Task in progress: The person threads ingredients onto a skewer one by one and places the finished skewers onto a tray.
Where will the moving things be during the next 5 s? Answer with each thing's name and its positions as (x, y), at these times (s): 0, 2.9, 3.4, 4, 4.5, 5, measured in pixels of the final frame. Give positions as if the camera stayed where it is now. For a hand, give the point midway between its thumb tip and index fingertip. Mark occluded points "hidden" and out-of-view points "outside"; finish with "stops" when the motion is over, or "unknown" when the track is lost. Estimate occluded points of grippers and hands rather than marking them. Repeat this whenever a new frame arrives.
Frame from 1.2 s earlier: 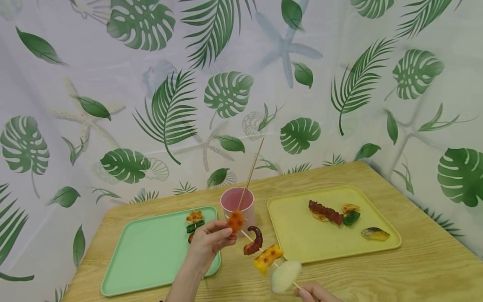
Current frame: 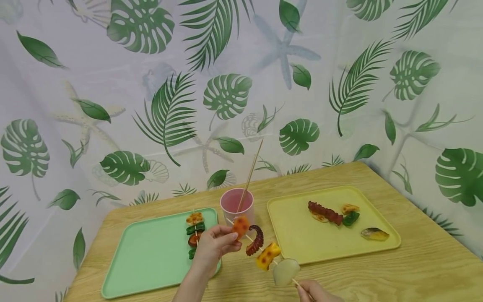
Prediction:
skewer loaded with octopus, yellow and white pieces: (269, 258) (178, 247) stops
orange grilled slice: (241, 226) (176, 224) stops
left hand: (245, 225) (184, 221) (185, 218) (246, 178) (259, 179) (243, 161)

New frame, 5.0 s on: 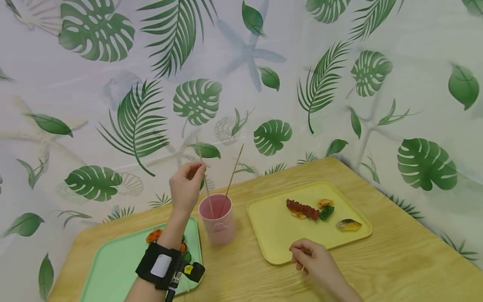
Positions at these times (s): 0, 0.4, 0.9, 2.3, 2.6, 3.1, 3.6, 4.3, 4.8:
pale bamboo skewer: (206, 185) (240, 195) (295, 239) hidden (345, 254) (336, 240) (294, 253) (273, 261) (276, 265)
strip of red meat chunks: (303, 209) (303, 209) (303, 209) (303, 213) (299, 209) (282, 213) (225, 235) (210, 240) (217, 254)
left hand: (217, 165) (239, 175) (290, 210) (298, 209) (293, 208) (276, 211) (222, 230) (204, 234) (210, 242)
right hand: (293, 240) (281, 218) (302, 245) unknown

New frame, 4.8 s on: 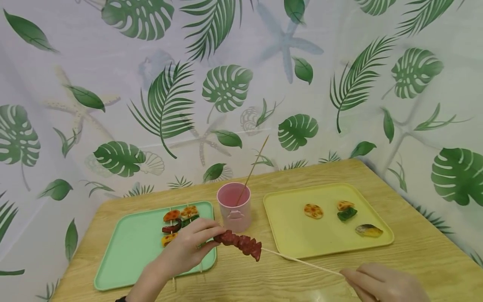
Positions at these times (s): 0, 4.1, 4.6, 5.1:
pale bamboo skewer: (300, 261) (254, 244) (259, 252) (258, 252)
strip of red meat chunks: (239, 242) (267, 257) (247, 239) (244, 236)
left hand: (232, 230) (260, 228) (240, 215) (237, 212)
right hand: (343, 268) (294, 277) (299, 282) (295, 282)

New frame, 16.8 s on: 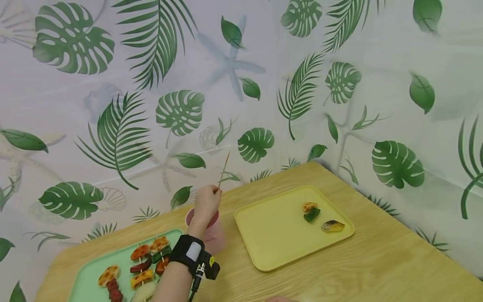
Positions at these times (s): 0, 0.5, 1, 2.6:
darker bamboo skewer: hidden (207, 170) (295, 232) hidden
green pepper piece: (312, 215) (312, 215) (312, 215) (300, 211)

